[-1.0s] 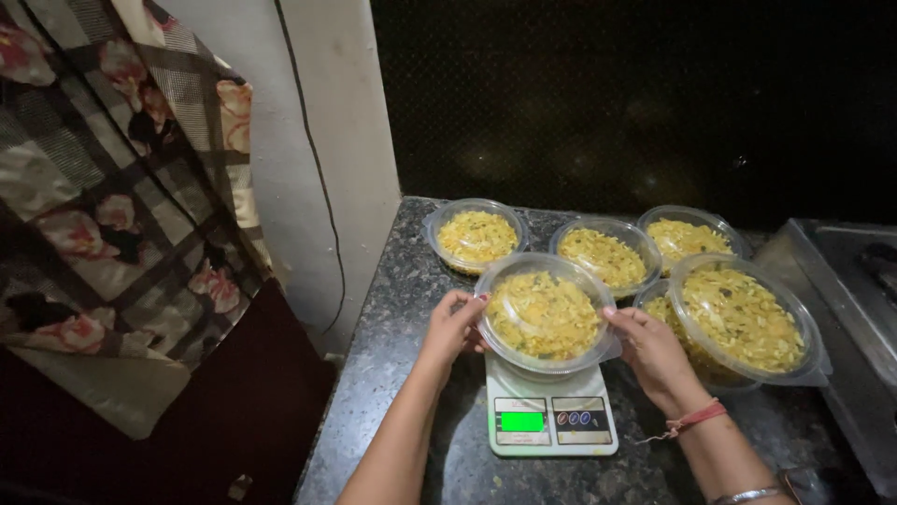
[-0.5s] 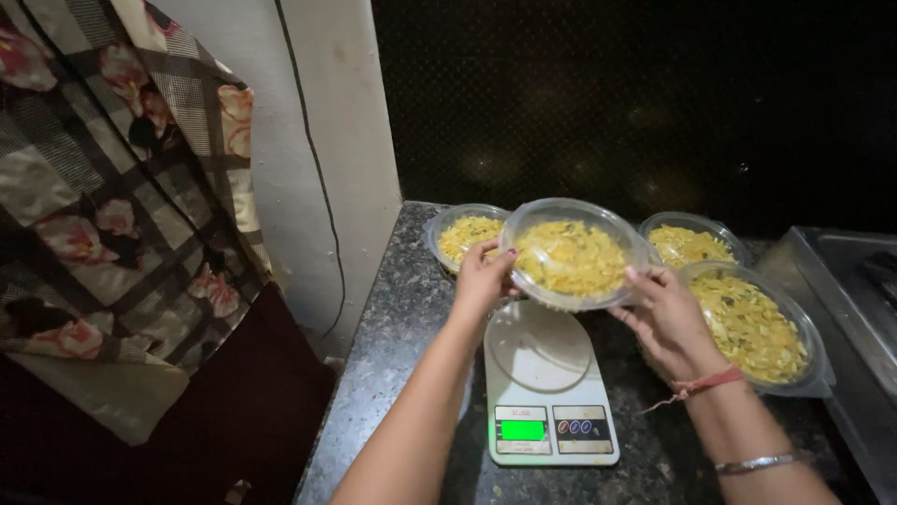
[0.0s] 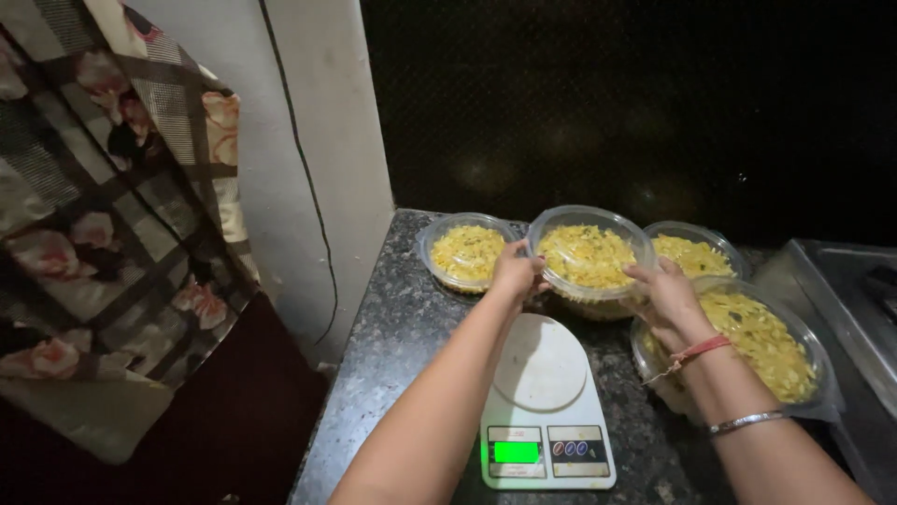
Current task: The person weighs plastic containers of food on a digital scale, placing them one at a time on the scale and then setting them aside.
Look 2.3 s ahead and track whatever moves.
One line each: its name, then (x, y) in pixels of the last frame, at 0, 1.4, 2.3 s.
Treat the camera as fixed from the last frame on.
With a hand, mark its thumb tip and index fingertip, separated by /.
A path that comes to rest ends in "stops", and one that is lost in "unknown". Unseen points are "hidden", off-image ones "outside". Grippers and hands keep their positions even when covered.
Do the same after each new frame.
left hand: (542, 262)/(528, 241) (535, 256)/(533, 263) (539, 263)/(533, 254)
right hand: (627, 268)/(635, 255) (617, 280)/(662, 255) (675, 329)/(696, 349)

